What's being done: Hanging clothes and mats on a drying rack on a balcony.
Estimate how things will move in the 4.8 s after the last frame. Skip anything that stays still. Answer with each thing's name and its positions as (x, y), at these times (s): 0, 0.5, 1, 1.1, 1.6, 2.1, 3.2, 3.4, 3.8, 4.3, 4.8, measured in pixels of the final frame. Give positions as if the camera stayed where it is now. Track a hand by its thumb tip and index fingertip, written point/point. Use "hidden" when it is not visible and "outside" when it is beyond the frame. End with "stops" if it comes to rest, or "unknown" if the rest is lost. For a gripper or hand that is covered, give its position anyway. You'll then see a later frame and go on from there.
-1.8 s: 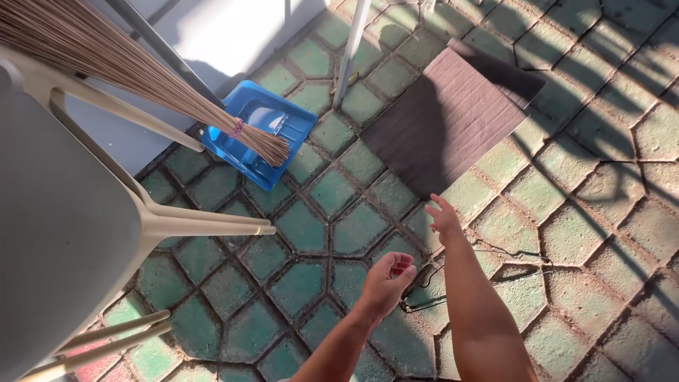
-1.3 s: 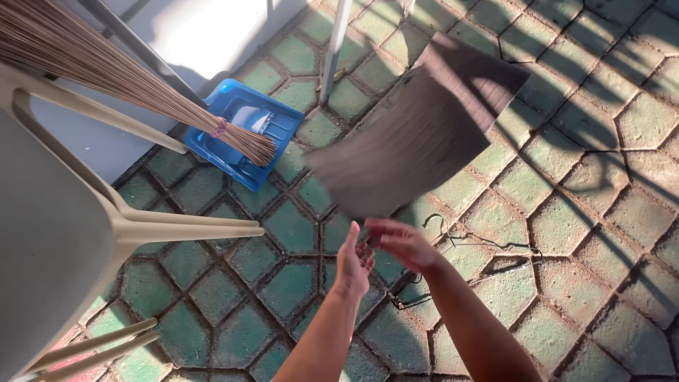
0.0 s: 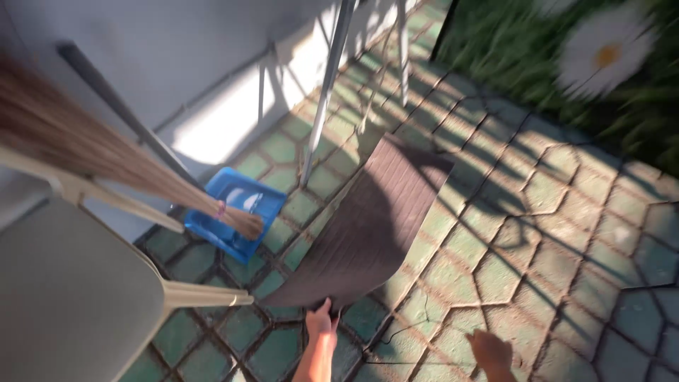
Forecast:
gray striped mat with brown backing: (363, 228) (383, 250) (367, 252) (366, 256) (342, 191) (319, 120) hidden hidden hidden hidden hidden
thin black wire hanger: (430, 329) (455, 311) (540, 250) (616, 256) hidden outside outside outside hidden hidden hidden
left hand: (329, 298)/(323, 293) (337, 297)/(315, 283) (376, 243)/(347, 214) (370, 236)/(338, 205) (363, 226)/(338, 183) (342, 218)/(348, 173) unknown

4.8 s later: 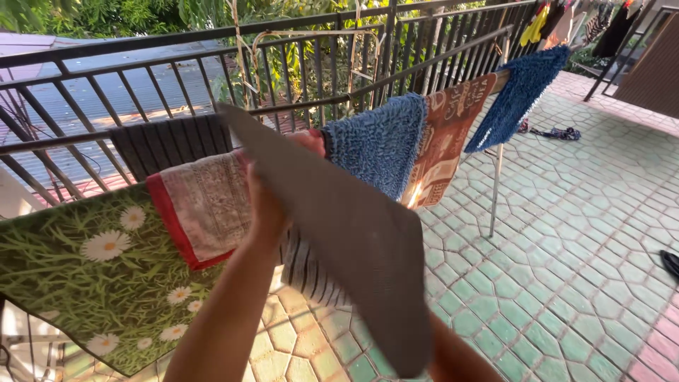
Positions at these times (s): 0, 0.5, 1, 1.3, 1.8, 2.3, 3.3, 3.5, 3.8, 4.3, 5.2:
gray striped mat with brown backing: (339, 233) (281, 165) (297, 184) (298, 189) (273, 162) (273, 162) hidden hidden hidden hidden hidden
left hand: (307, 172)/(306, 175) (251, 132)/(234, 126) (314, 188)/(300, 159) (312, 194)/(301, 163) (299, 198)/(288, 169) (399, 291)/(404, 266) (570, 332)/(576, 330) (572, 292)/(577, 291) (591, 250)/(594, 251) (641, 206)/(641, 206) (658, 150)/(659, 149)
right hand: (343, 235)/(344, 215) (306, 149)/(313, 138) (312, 161)/(323, 159) (315, 163)/(325, 163) (334, 199)/(340, 173) (446, 326)/(453, 306) (594, 372)/(599, 357) (624, 329)/(628, 318) (647, 293)/(649, 286) outside outside

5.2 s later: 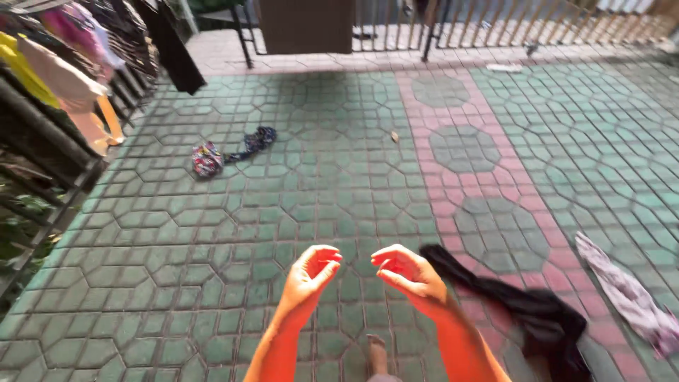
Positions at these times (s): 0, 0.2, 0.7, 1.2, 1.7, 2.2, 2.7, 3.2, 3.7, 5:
left hand: (334, 262)/(335, 252) (330, 208)/(330, 201) (281, 143)/(277, 139) (169, 78)/(152, 68) (73, 1)/outside outside outside outside outside outside
right hand: (382, 274)/(375, 260) (373, 208)/(366, 200) (311, 148)/(303, 145) (236, 102)/(226, 93) outside outside outside outside outside outside

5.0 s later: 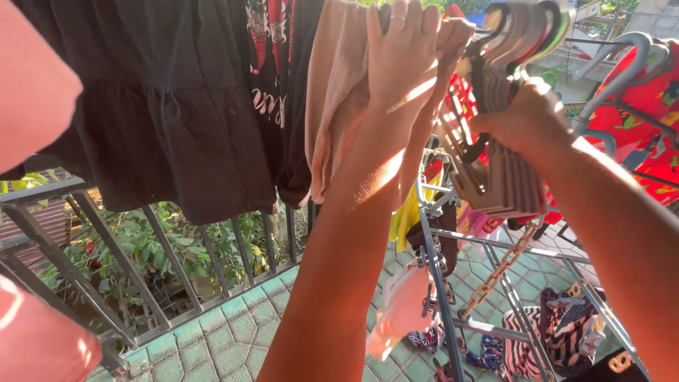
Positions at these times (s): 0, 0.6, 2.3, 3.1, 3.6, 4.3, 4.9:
bunch of gray, red and green plastic hangers: (499, 133) (515, 191) outside outside hidden hidden hidden
left hand: (442, 41)/(433, 14) (435, 40)/(420, 23) outside unknown
right hand: (473, 130)/(511, 108) (499, 202)/(530, 162) unknown

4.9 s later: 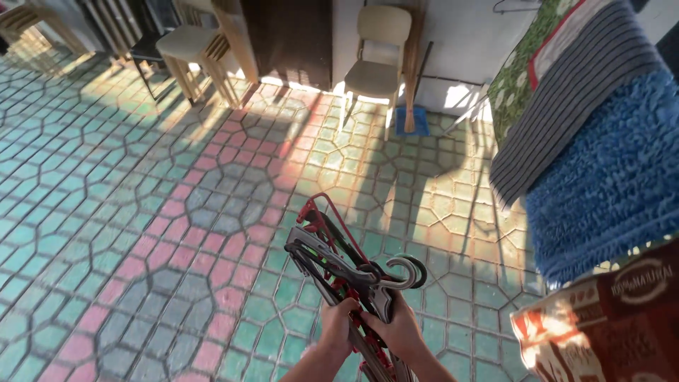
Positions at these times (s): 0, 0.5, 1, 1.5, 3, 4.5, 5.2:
bunch of gray, red and green plastic hangers: (350, 281) (417, 183) (452, 124) (443, 99) (456, 48) (477, 48) (513, 43)
left hand: (358, 302)/(354, 282) (415, 194)/(417, 183) (465, 130)/(457, 92) (473, 89)/(468, 55) (458, 40)/(462, 32) (497, 31)/(512, 21) (551, 27)/(571, 10)
right hand: (367, 314)/(384, 278) (423, 207)/(437, 191) (452, 143)/(469, 130) (444, 118)/(455, 118) (562, 9)/outside (562, 11)/(571, 13) (558, 6)/(562, 0)

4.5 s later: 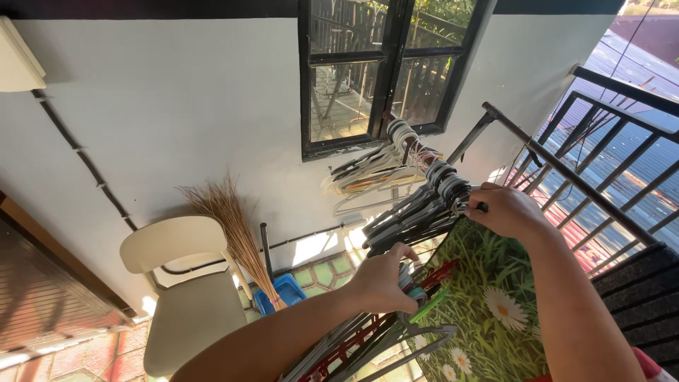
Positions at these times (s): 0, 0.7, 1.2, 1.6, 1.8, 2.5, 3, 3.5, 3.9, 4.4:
bunch of gray, red and green plastic hangers: (382, 324) (412, 252) (405, 225) (403, 217) (400, 222) (416, 216) (419, 207) stops
green daisy-print mat: (488, 302) (488, 302) (472, 284) (457, 280) (463, 282) (470, 276) stops
bunch of dark gray and black hangers: (419, 212) (407, 177) (400, 152) (390, 140) (391, 136) (391, 136) (394, 169) (400, 165) (405, 167) (392, 163)
left hand: (411, 308)/(412, 259) (451, 222)/(461, 190) (443, 200)/(455, 177) (444, 200)/(453, 165) (440, 206)/(437, 156) (467, 181)/(455, 140) (457, 161)/(459, 154) (450, 165)/(459, 146) (458, 168)/(453, 148) (430, 164)/(437, 151)
right hand: (466, 212)/(476, 209) (457, 207)/(453, 193) (467, 207)/(472, 205) (462, 214)/(476, 193) (463, 216)/(472, 190) (461, 220)/(480, 183) (461, 220)/(479, 187) stops

